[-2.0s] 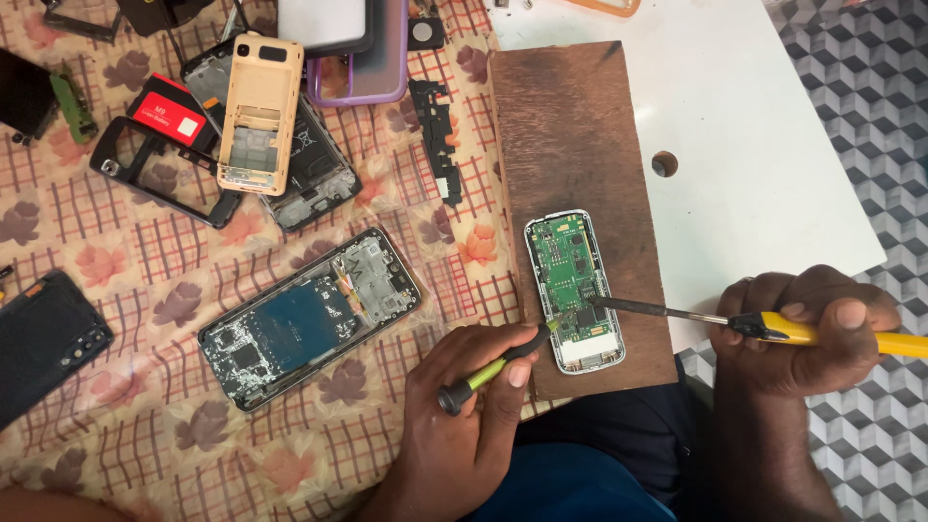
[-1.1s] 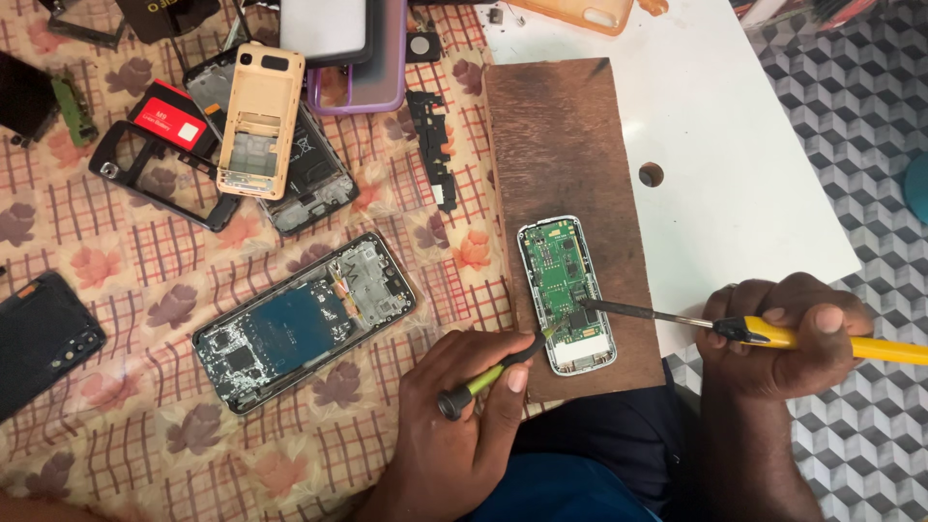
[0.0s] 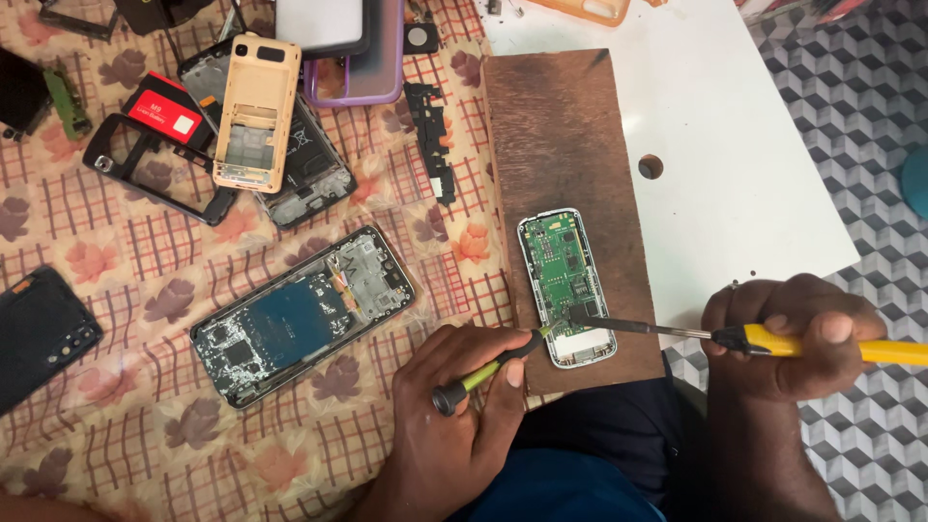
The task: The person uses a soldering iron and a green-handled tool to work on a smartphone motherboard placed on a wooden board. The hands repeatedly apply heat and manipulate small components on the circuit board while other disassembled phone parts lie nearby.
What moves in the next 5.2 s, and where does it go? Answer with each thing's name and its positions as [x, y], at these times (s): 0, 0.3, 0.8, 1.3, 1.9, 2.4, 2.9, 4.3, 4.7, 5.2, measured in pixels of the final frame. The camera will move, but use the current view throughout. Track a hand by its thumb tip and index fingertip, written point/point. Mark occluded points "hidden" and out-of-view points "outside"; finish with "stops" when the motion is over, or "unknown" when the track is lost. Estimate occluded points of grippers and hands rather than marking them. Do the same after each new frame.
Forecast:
yellow soldering iron: [761, 339] [751, 343] [756, 368] [754, 382] [747, 388] stops
green and black screwdriver: [486, 371] [488, 369] [493, 368] [501, 386] [500, 382] [498, 384] [500, 385] [517, 402] stops
left hand: [518, 365]/[520, 335] [519, 363]/[521, 333] [522, 365]/[525, 335] [530, 375]/[528, 345] [529, 370]/[529, 338] [527, 371]/[527, 340] [524, 373]/[524, 344] [532, 386]/[534, 351] [537, 385]/[538, 354] [541, 387]/[539, 353]
right hand: [844, 320]/[786, 328] [828, 332]/[792, 316] [828, 366]/[799, 356] [846, 408]/[781, 375] [822, 387]/[783, 368] [822, 392]/[786, 379] [815, 395]/[787, 378] [866, 431]/[780, 377] [867, 441]/[777, 382] [856, 412]/[781, 375]

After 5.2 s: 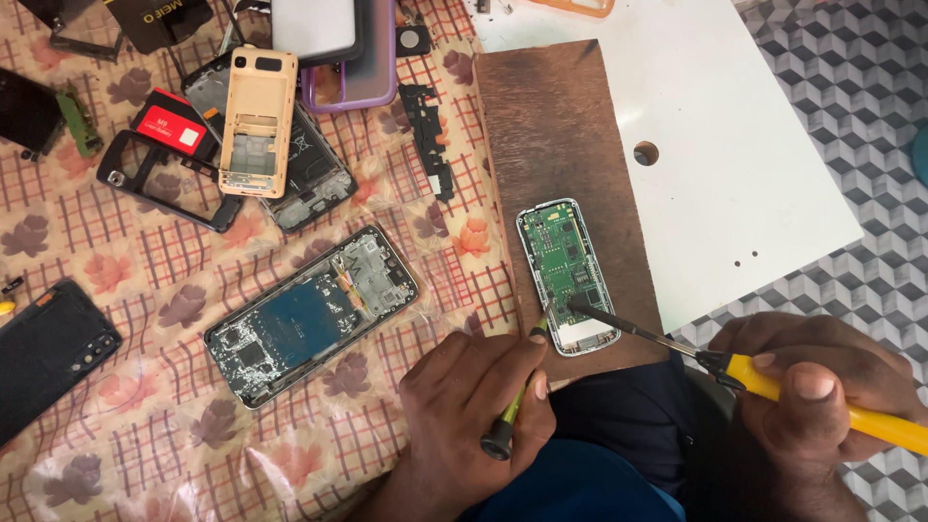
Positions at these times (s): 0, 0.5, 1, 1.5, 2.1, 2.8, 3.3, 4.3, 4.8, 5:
yellow soldering iron: [748, 373] [754, 391] [745, 394] [723, 391] [735, 381] [756, 386] [757, 389] [751, 382] [749, 388] [750, 392]
left hand: [536, 375]/[533, 341] [531, 374]/[531, 339] [532, 370]/[531, 339] [541, 371]/[534, 338] [537, 372]/[534, 337] [538, 374]/[535, 339] [546, 392]/[544, 364] [544, 389]/[535, 373] [541, 389]/[537, 359] [544, 388]/[536, 360]
right hand: [848, 385]/[776, 355] [844, 425]/[793, 382] [836, 400]/[785, 379] [783, 377]/[753, 371] [786, 398]/[766, 360] [863, 404]/[785, 366] [858, 399]/[784, 369] [824, 387]/[782, 368] [879, 430]/[778, 385] [878, 421]/[790, 381]

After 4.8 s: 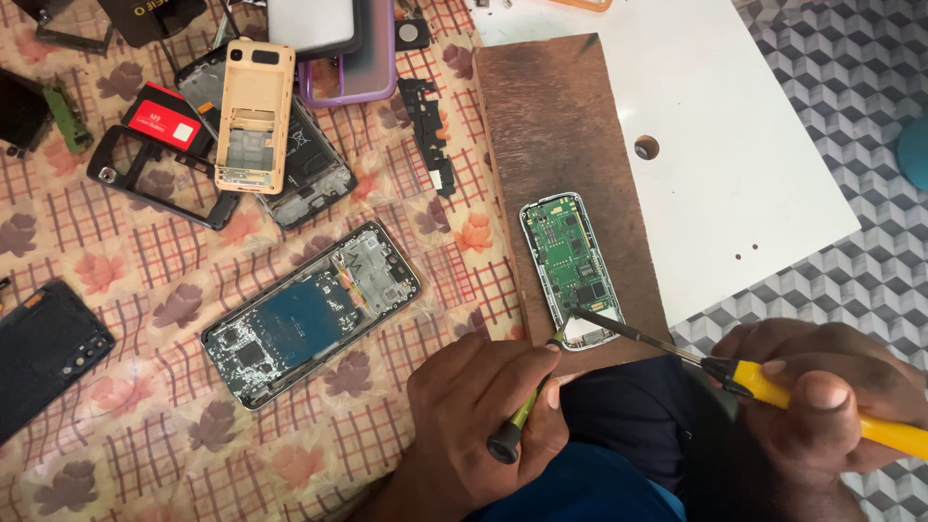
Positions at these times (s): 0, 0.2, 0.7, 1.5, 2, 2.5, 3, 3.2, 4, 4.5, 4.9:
yellow soldering iron: [754, 380] [756, 383] [759, 386] [753, 385] [754, 383] [753, 383] [752, 393] [750, 393] [738, 393] [730, 398] [737, 403]
green and black screwdriver: [529, 397] [529, 399] [530, 399] [530, 398] [532, 401] [536, 397] [567, 405] [564, 407] [555, 395] stops
left hand: [549, 382]/[544, 352] [551, 381]/[543, 353] [551, 384]/[545, 352] [552, 386]/[545, 352] [556, 391]/[549, 357] [556, 387]/[553, 352] [590, 427]/[577, 406] [587, 420]/[579, 402] [563, 421]/[569, 378] stops
right hand: [887, 419]/[783, 376] [886, 411]/[795, 372] [899, 439]/[792, 380] [829, 386]/[781, 370] [835, 382]/[781, 370] [827, 378]/[777, 367] [797, 398]/[792, 377] [802, 398]/[791, 374] [787, 393]/[768, 380] [780, 402]/[763, 389] [778, 397]/[771, 391]

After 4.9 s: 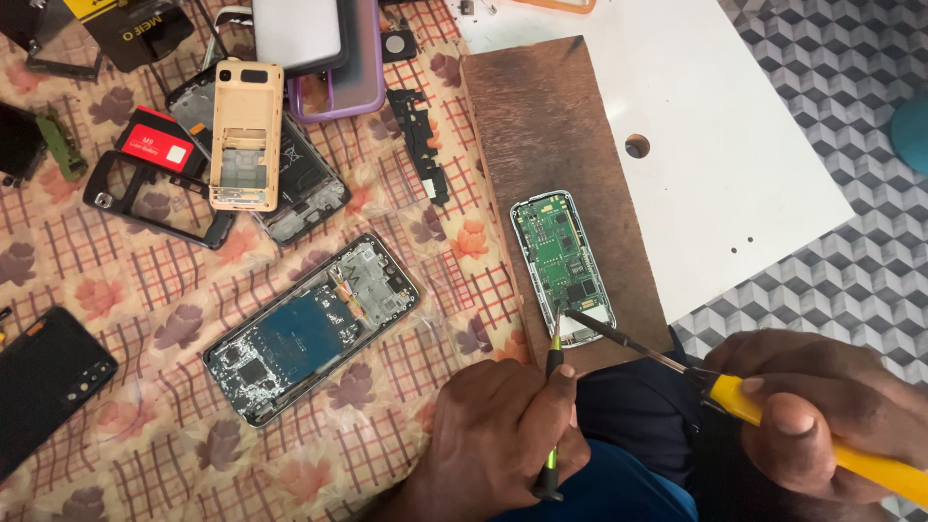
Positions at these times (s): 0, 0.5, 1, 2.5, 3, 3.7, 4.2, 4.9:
yellow soldering iron: [729, 394] [721, 393] [702, 367] [729, 355] [728, 359] [725, 361] [718, 351] [720, 354]
green and black screwdriver: [552, 394] [552, 395] [531, 389] [536, 381] [540, 379] [554, 381] stops
left hand: [564, 416]/[567, 375] [567, 417]/[567, 376] [543, 405]/[544, 374] [544, 393]/[546, 363] [552, 399]/[551, 362] [560, 398]/[564, 373] stops
right hand: [769, 386]/[763, 381] [769, 383]/[747, 382] [738, 350]/[721, 355] [781, 339]/[755, 340] [779, 342]/[750, 345] [777, 346]/[749, 343] [768, 335]/[746, 332] [777, 337]/[750, 331]

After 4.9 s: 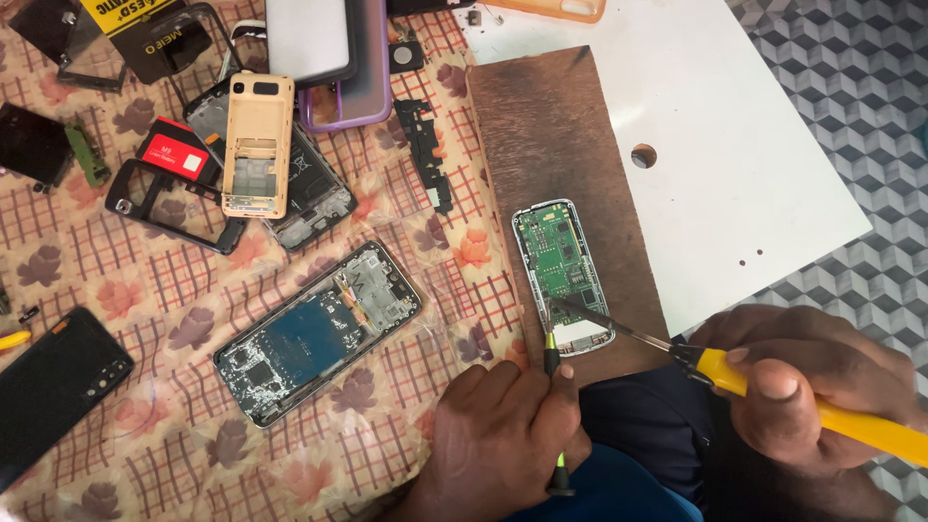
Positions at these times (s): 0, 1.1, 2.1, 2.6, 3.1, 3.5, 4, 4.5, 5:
yellow soldering iron: [721, 370] [756, 357] [748, 354] [739, 375] stops
green and black screwdriver: [555, 390] [553, 394] [551, 395] [537, 401] [548, 390] [554, 386] [560, 387] stops
left hand: [563, 411]/[562, 379] [565, 411]/[564, 380] [560, 414]/[562, 382] [544, 419]/[552, 386] [556, 413]/[565, 373] [562, 407]/[566, 367] [568, 405]/[573, 371] [565, 400]/[571, 374] [570, 410]/[577, 373]
right hand: [778, 355]/[754, 347] [815, 343]/[791, 342] [804, 345]/[783, 337] [804, 361]/[773, 360] [785, 355]/[764, 357] [786, 355]/[762, 355] [789, 358]/[765, 357] stops

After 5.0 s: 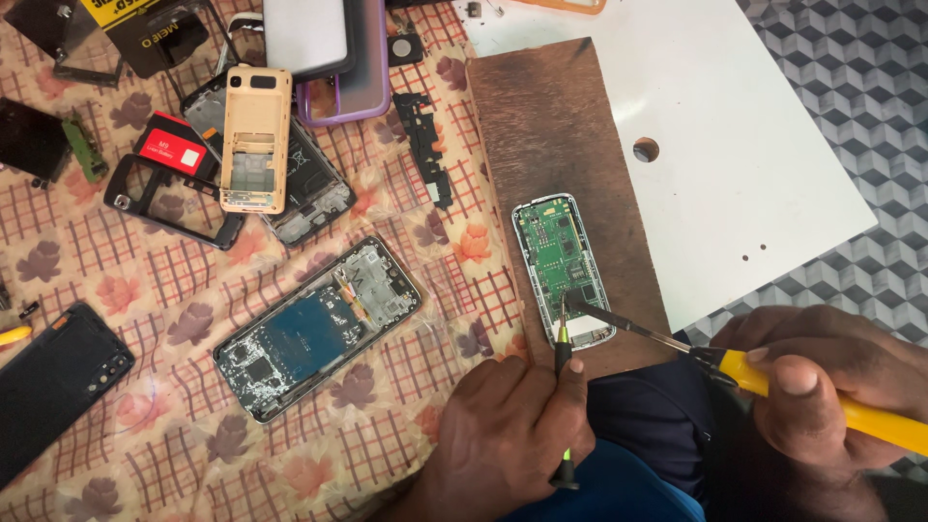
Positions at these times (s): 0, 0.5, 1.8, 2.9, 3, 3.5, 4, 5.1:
yellow soldering iron: [741, 370] [742, 371] [725, 354] [724, 354] [723, 360] [727, 356] stops
right hand: [799, 349]/[770, 354] [806, 351]/[775, 355] [771, 351]/[751, 344] [770, 333]/[752, 340] [770, 340]/[755, 342] [781, 335]/[754, 344] [787, 335]/[761, 340] [773, 336]/[762, 341]

